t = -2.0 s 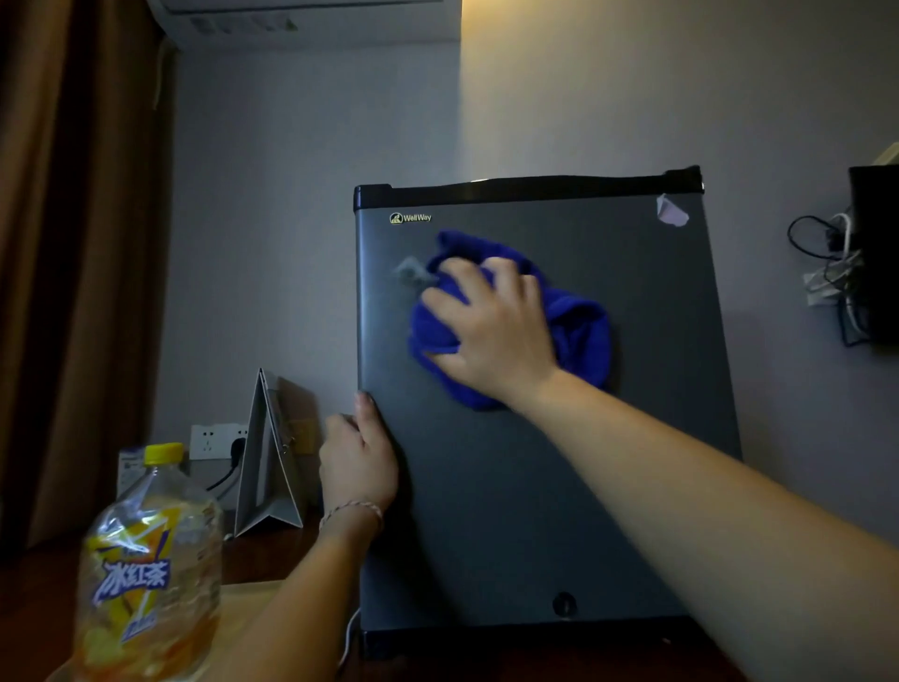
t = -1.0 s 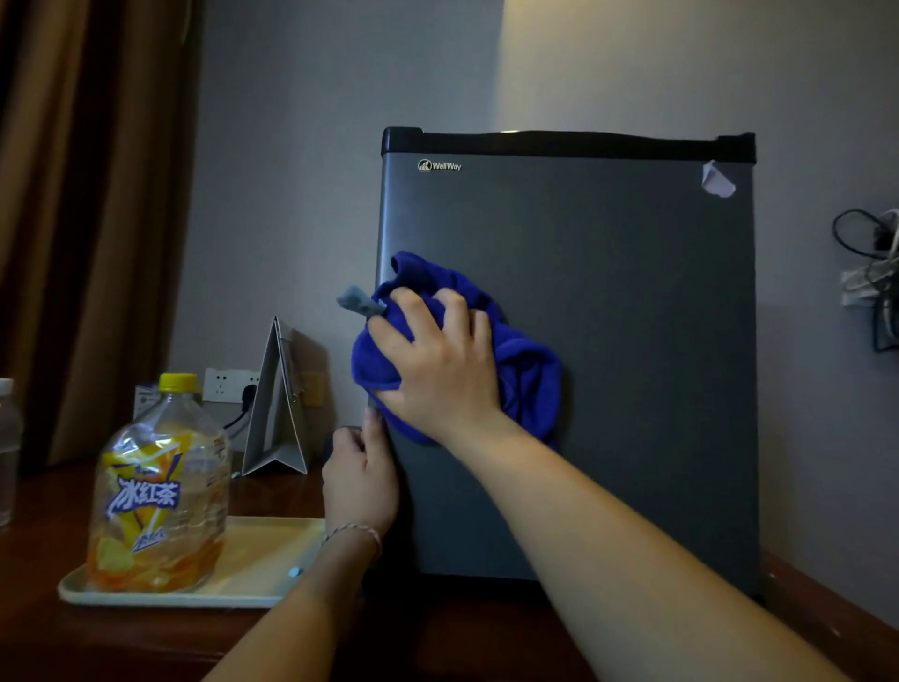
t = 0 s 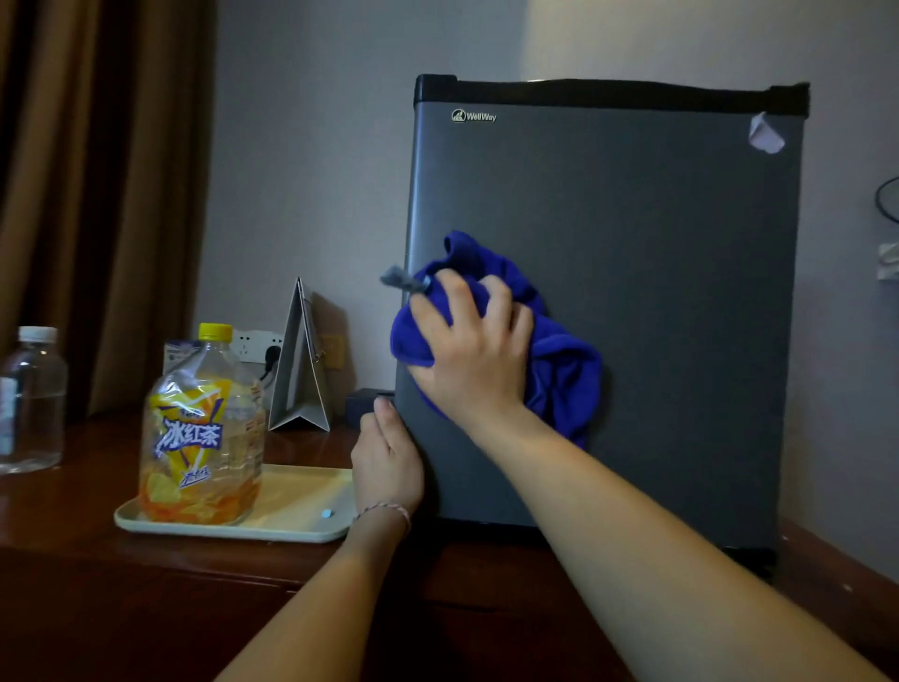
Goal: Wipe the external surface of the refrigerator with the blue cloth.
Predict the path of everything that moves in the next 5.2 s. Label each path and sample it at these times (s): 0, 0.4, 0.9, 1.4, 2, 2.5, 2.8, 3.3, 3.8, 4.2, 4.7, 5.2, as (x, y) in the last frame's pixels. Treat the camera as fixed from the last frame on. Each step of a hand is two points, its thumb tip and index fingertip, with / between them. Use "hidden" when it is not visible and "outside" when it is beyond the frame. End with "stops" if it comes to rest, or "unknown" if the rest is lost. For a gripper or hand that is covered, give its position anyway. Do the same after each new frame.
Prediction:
blue cloth: (497, 337) (682, 390) (605, 458) (528, 474) (725, 482) (572, 472) (590, 479) (737, 489) (707, 484) (658, 315) (530, 74) (479, 158)
left hand: (375, 399)/(393, 416) (374, 399)/(387, 415) (413, 291)/(412, 331) (410, 296)/(408, 342) (411, 297)/(410, 339) (406, 297)/(402, 336) (408, 294)/(406, 338) (409, 296)/(408, 339) (410, 295)/(406, 337) (400, 246)/(403, 290) (386, 14)/(385, 59) (449, 98)/(430, 126)
right hand: (423, 327)/(432, 294) (597, 373)/(617, 338) (519, 431)/(537, 398) (465, 505)/(445, 459) (621, 494)/(655, 438) (470, 493)/(483, 457) (499, 486)/(513, 459) (645, 463)/(665, 442) (621, 469)/(637, 443) (571, 306)/(586, 294) (456, 49)/(458, 73) (429, 125)/(443, 151)

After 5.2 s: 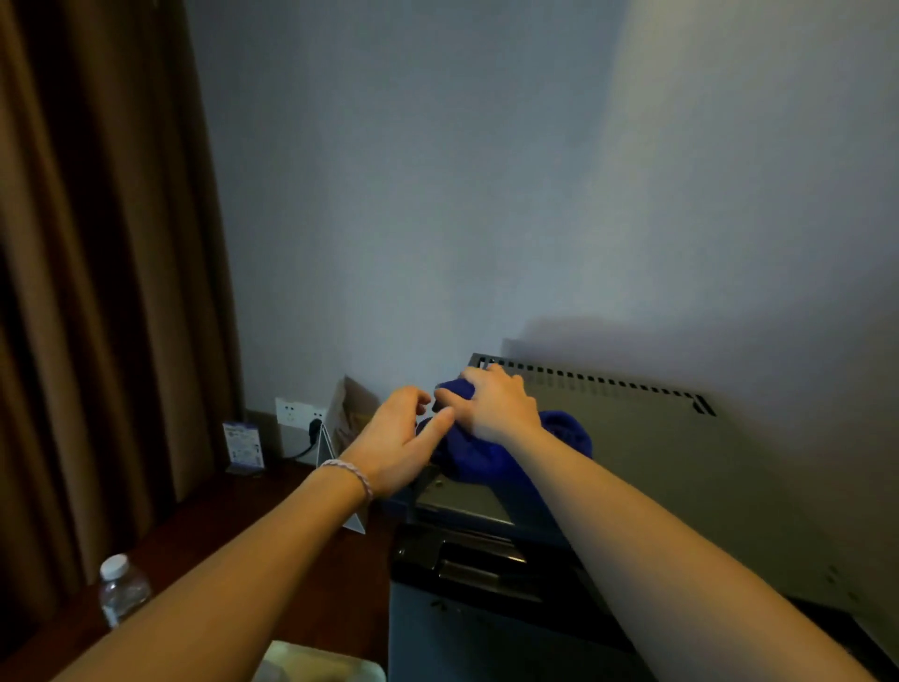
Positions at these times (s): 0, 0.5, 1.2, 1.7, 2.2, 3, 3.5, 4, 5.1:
blue cloth: (494, 439) (514, 437) (458, 395) (455, 385) (474, 358) (428, 445) (434, 451) (413, 515) (405, 467)
left hand: (453, 413)/(436, 400) (582, 448)/(537, 406) (453, 384)/(457, 367) (480, 370)/(458, 376) (481, 345)/(467, 345) (436, 434)/(421, 440) (434, 437)/(420, 450) (415, 521)/(414, 505) (423, 451)/(415, 467)
right hand: (436, 393)/(456, 401) (564, 385)/(560, 390) (463, 394)/(493, 382) (482, 379)/(497, 376) (453, 393)/(495, 365) (466, 381)/(491, 372) (449, 400)/(484, 378) stops

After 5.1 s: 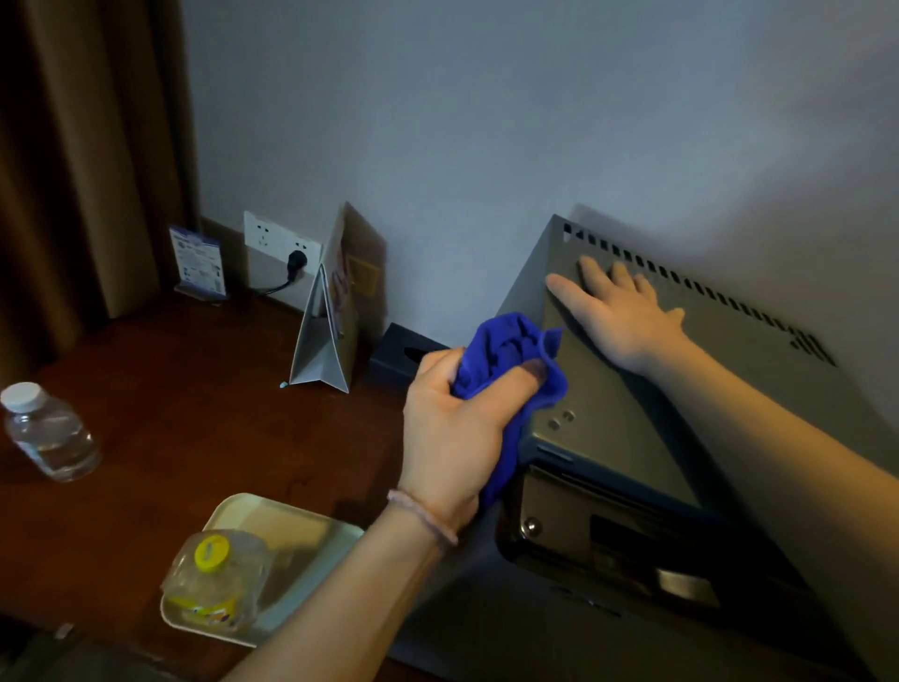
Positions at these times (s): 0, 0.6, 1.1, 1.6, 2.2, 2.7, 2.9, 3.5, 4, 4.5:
blue cloth: (506, 377) (488, 364) (497, 357) (496, 312) (483, 353) (517, 245) (496, 291) (461, 425) (495, 329) (442, 428)
left hand: (552, 364)/(513, 377) (513, 345)/(495, 368) (520, 339)/(505, 348) (512, 299)/(499, 318) (509, 358)/(499, 351) (527, 236)/(518, 255) (507, 284)/(496, 306) (482, 421)/(471, 415) (516, 325)/(505, 325) (453, 423)/(443, 426)
right hand: (550, 280)/(580, 255) (553, 277)/(583, 255) (546, 278)/(578, 256) (543, 245)/(569, 221) (549, 243)/(565, 221) (548, 242)/(560, 216) (533, 256)/(559, 219) (534, 283)/(562, 246) (534, 302)/(547, 259) (539, 306)/(536, 254)

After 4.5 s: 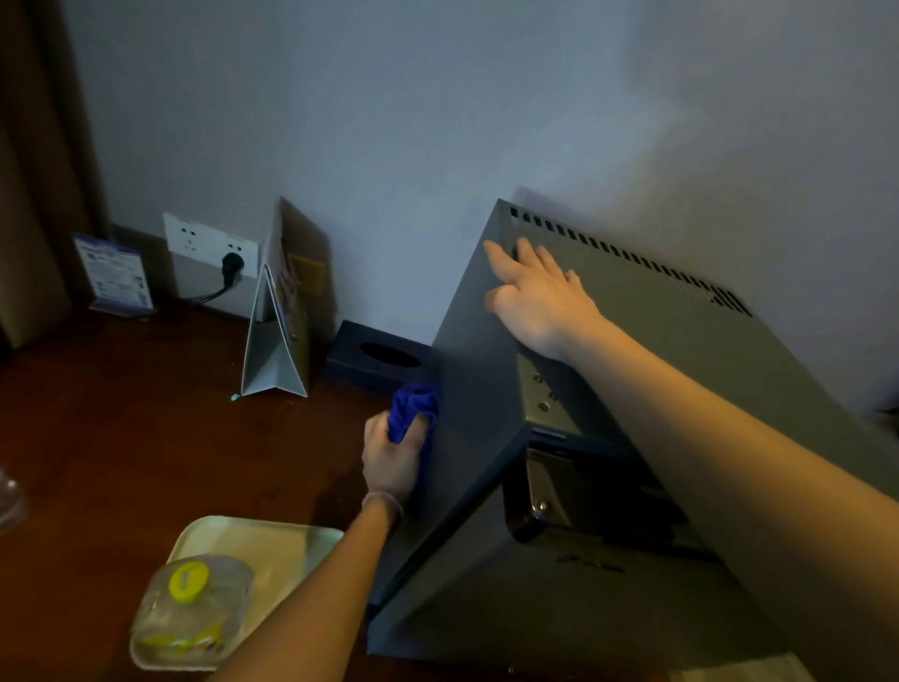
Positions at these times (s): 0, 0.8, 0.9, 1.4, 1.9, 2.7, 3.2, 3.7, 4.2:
blue cloth: (414, 419) (454, 313) (454, 295) (415, 384) (421, 454) (408, 405) (422, 446) (418, 360) (391, 502)
left hand: (424, 412)/(415, 417) (474, 309)/(460, 311) (468, 297)/(453, 296) (424, 377)/(413, 385) (439, 453)/(425, 448) (416, 401)/(410, 415) (439, 451)/(428, 441) (429, 356)/(420, 368) (413, 500)/(395, 505)
right hand: (500, 288)/(491, 237) (484, 287)/(489, 240) (485, 291)/(486, 242) (493, 294)/(472, 258) (478, 351)/(483, 276) (478, 345)/(489, 290) (478, 350)/(489, 292) (475, 349)/(482, 300) (474, 354)/(482, 306)

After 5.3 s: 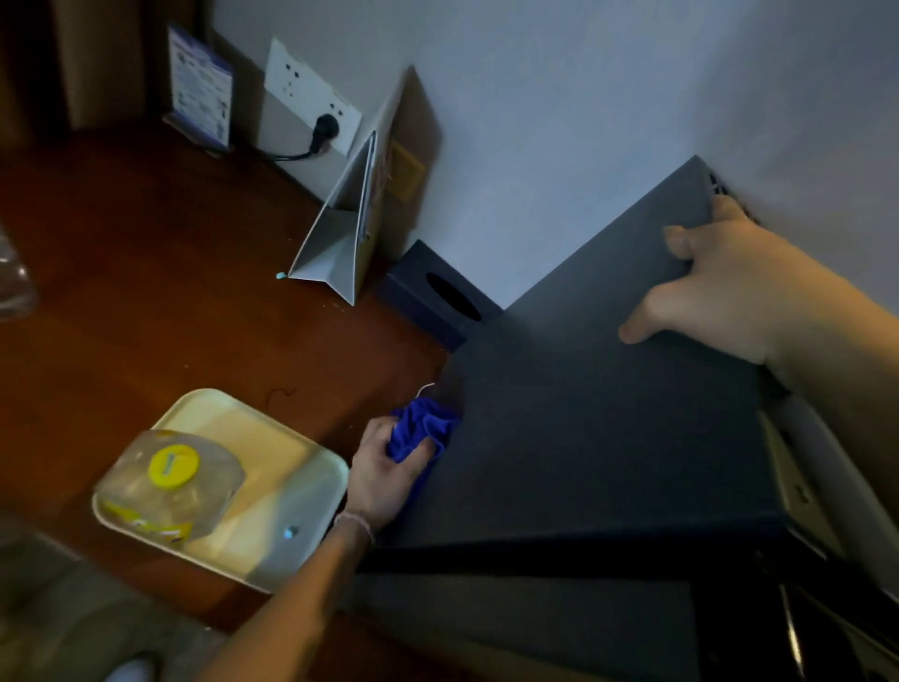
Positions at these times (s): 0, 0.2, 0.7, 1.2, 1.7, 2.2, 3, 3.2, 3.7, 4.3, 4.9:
blue cloth: (421, 433) (398, 502) (418, 421) (459, 336) (415, 433) (468, 428) (443, 391) (405, 470) (560, 292) (443, 480) outside
left hand: (437, 443)/(421, 443) (413, 521)/(407, 498) (434, 423)/(416, 429) (469, 334)/(453, 343) (428, 438)/(412, 445) (487, 432)/(459, 436) (458, 389)/(442, 397) (429, 481)/(409, 458) (579, 297)/(555, 304) (470, 478)/(443, 473) unknown
right hand: (618, 324)/(649, 255) (621, 329)/(654, 269) (619, 325)/(655, 250) (587, 350)/(604, 246) (620, 327)/(648, 262) (613, 323)/(656, 235) (617, 332)/(641, 249) (621, 338)/(644, 273) (617, 325)/(657, 227) (646, 288)/(657, 247) outside

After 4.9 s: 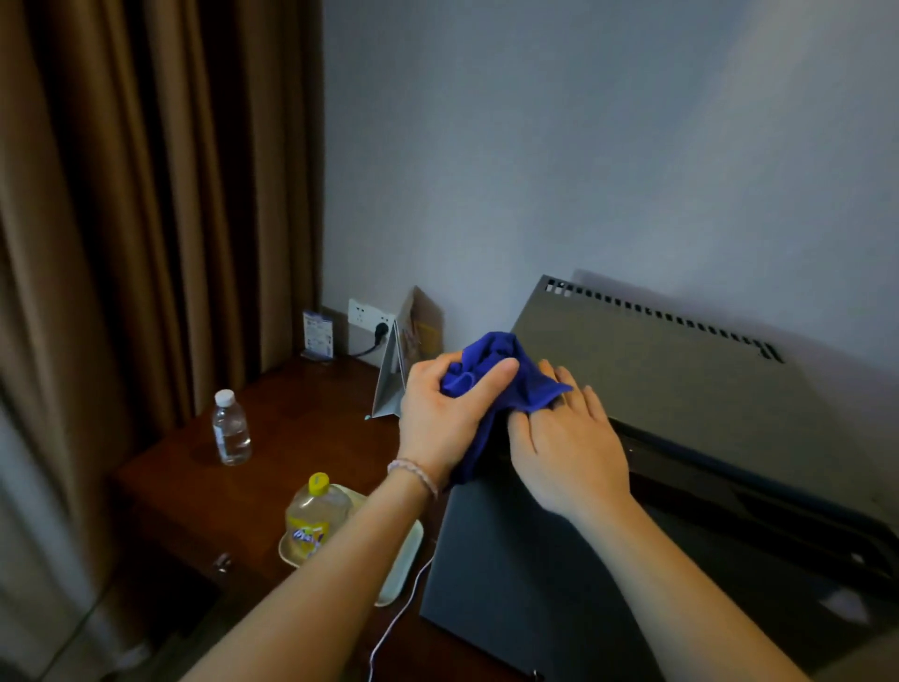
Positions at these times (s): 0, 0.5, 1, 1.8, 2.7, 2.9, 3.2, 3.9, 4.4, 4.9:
blue cloth: (497, 385) (471, 390) (429, 513) (462, 401) (439, 477) (461, 394) (444, 447) (423, 532) (451, 419) (412, 568)
left hand: (518, 363)/(497, 374) (472, 378)/(460, 377) (436, 503)/(431, 514) (461, 385)/(468, 409) (445, 459)/(440, 467) (470, 379)/(468, 386) (451, 442)/(448, 445) (431, 520)/(428, 531) (456, 413)/(455, 415) (425, 543)/(416, 571)
right hand: (518, 405)/(522, 359) (491, 405)/(524, 368) (485, 402)/(535, 373) (486, 405)/(537, 372) (482, 408)/(534, 371) (483, 408)/(535, 371) (486, 405)/(537, 368) (485, 407)/(533, 370) (489, 406)/(538, 369) (480, 411)/(537, 372)

